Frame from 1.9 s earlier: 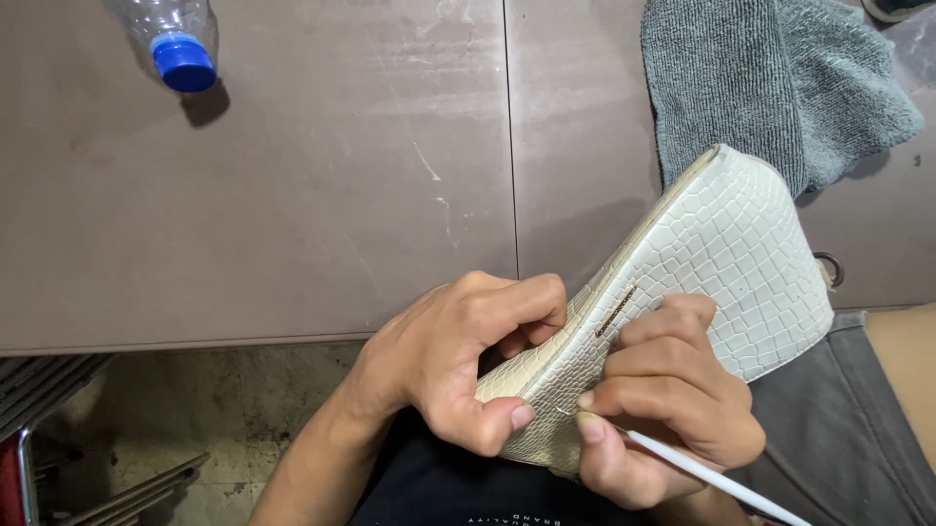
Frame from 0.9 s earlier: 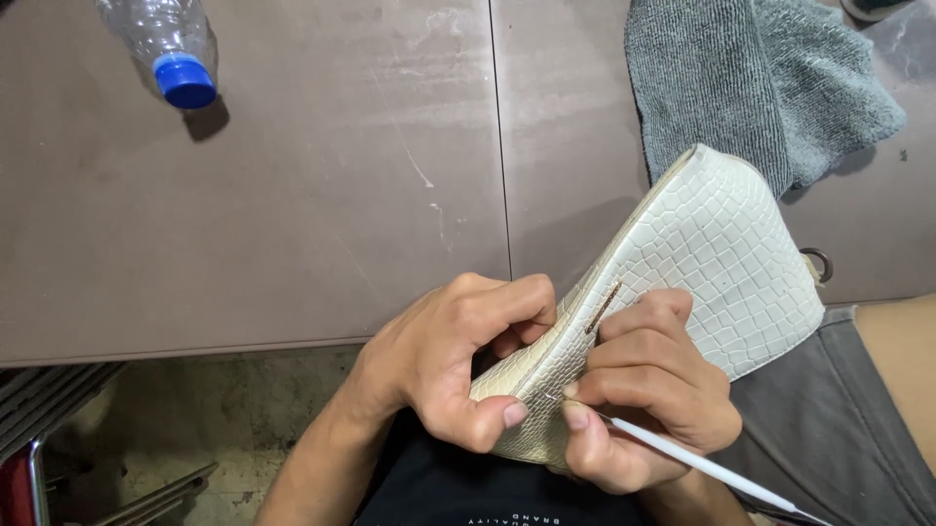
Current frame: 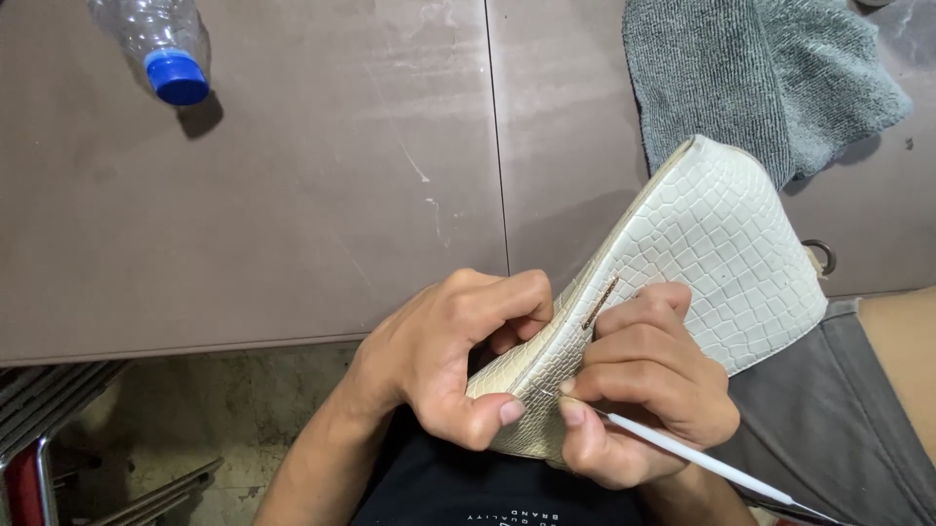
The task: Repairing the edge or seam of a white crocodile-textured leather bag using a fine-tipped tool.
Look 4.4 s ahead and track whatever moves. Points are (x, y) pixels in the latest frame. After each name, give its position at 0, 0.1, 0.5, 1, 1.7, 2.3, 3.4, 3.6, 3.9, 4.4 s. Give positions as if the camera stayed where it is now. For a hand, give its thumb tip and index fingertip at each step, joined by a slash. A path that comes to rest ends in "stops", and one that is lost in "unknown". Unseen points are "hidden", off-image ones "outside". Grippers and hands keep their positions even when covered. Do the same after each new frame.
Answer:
white crocodile-textured leather bag: (665, 270) (665, 270) (665, 268) (663, 268) (513, 422) (508, 418) (520, 412) stops
white-handled metal hook tool: (687, 453) (687, 453) (691, 452) (694, 453) (710, 515) (725, 420) (730, 386) stops
left hand: (517, 411)/(514, 342) (515, 409)/(512, 341) (515, 411)/(516, 341) (515, 408)/(516, 340) (472, 338)/(505, 314) (499, 373)/(532, 330) (497, 349)/(541, 325) (498, 347)/(543, 326) (500, 353)/(541, 324) (505, 354)/(540, 325)
right hand: (562, 393)/(571, 393) (558, 391)/(571, 395) (561, 395)/(573, 394) (561, 396)/(576, 397) (642, 498)/(666, 482) (591, 377)/(591, 359) (583, 336)/(590, 349) stops

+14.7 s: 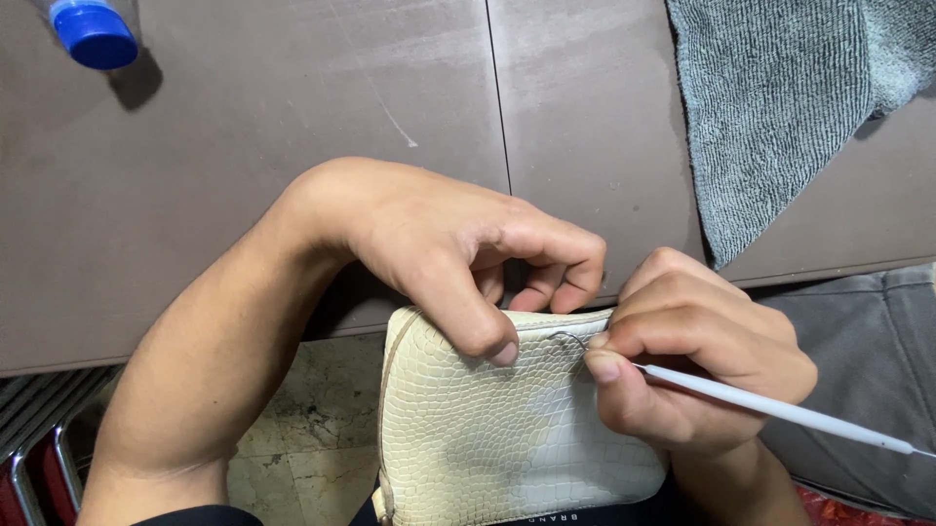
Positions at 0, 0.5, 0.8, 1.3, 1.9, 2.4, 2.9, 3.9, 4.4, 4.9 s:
white crocodile-textured leather bag: (513, 415) (514, 414) (514, 414) (513, 413) (512, 414) (512, 414) (512, 413) (513, 413) (486, 422) (511, 429)
white-handled metal hook tool: (771, 406) (771, 406) (771, 409) (772, 408) (769, 412) (766, 416) (765, 420) (812, 403) hidden hidden
left hand: (503, 362)/(540, 320) (503, 362)/(540, 320) (505, 362)/(541, 320) (503, 364)/(540, 321) (505, 364)/(542, 322) (505, 364)/(542, 322) (505, 364)/(542, 322) (488, 341)/(536, 317) (456, 333)/(515, 306) (490, 339)/(546, 310)
right hand: (588, 349)/(602, 353) (589, 346)/(606, 349) (594, 346)/(608, 347) (593, 346)/(610, 349) (589, 352)/(601, 353) (587, 354)/(603, 358) (587, 356)/(602, 358) (695, 363)/(700, 360) (873, 437)/(858, 447) (815, 387)/(820, 353)

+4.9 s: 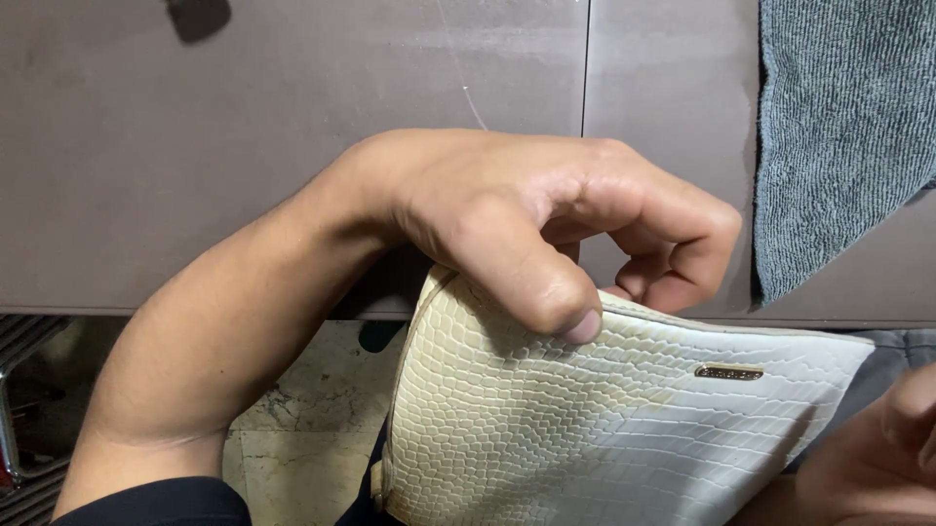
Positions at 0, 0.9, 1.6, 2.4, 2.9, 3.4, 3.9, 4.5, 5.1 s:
white crocodile-textured leather bag: (600, 427) (578, 449) (565, 429) (554, 439) stops
white-handled metal hook tool: hidden outside (885, 513) (871, 426) (852, 459) (848, 457) stops
left hand: (574, 329)/(624, 308) (548, 335)/(590, 340) (560, 330)/(595, 327) (564, 291)/(573, 324) (564, 295)/(576, 332) stops
right hand: (933, 475)/(927, 437) (650, 493)/(622, 399) (800, 456)/(858, 458) (709, 362)/(777, 388) (684, 369)/(758, 407) (679, 367)/(757, 406) stops

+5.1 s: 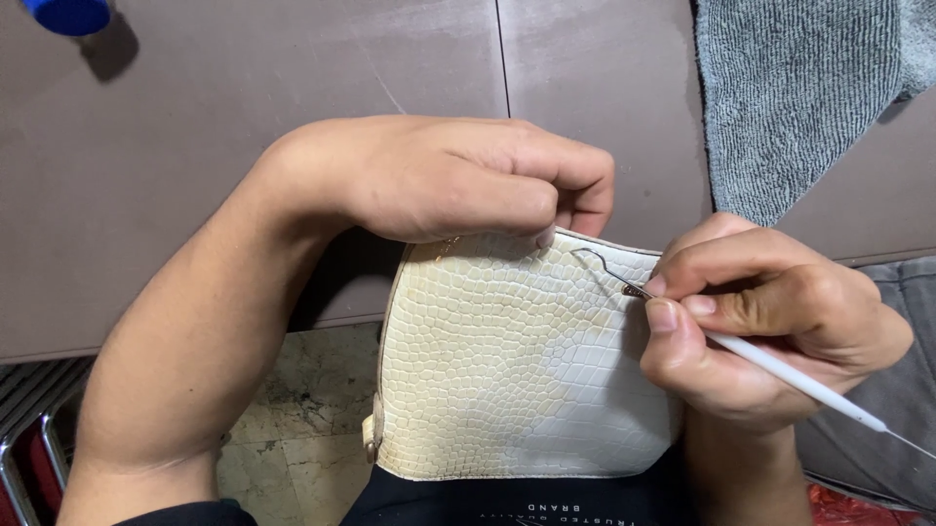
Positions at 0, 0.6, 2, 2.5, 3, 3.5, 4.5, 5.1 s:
white-handled metal hook tool: (778, 368) (806, 352) (847, 160) (840, 164) (840, 162) (857, 154) stops
left hand: (550, 217)/(554, 251) (549, 222)/(553, 252) (554, 235)/(560, 256) stops
right hand: (644, 288)/(711, 323) (672, 295)/(739, 315) (715, 203)/(746, 174) (714, 207)/(740, 179) stops

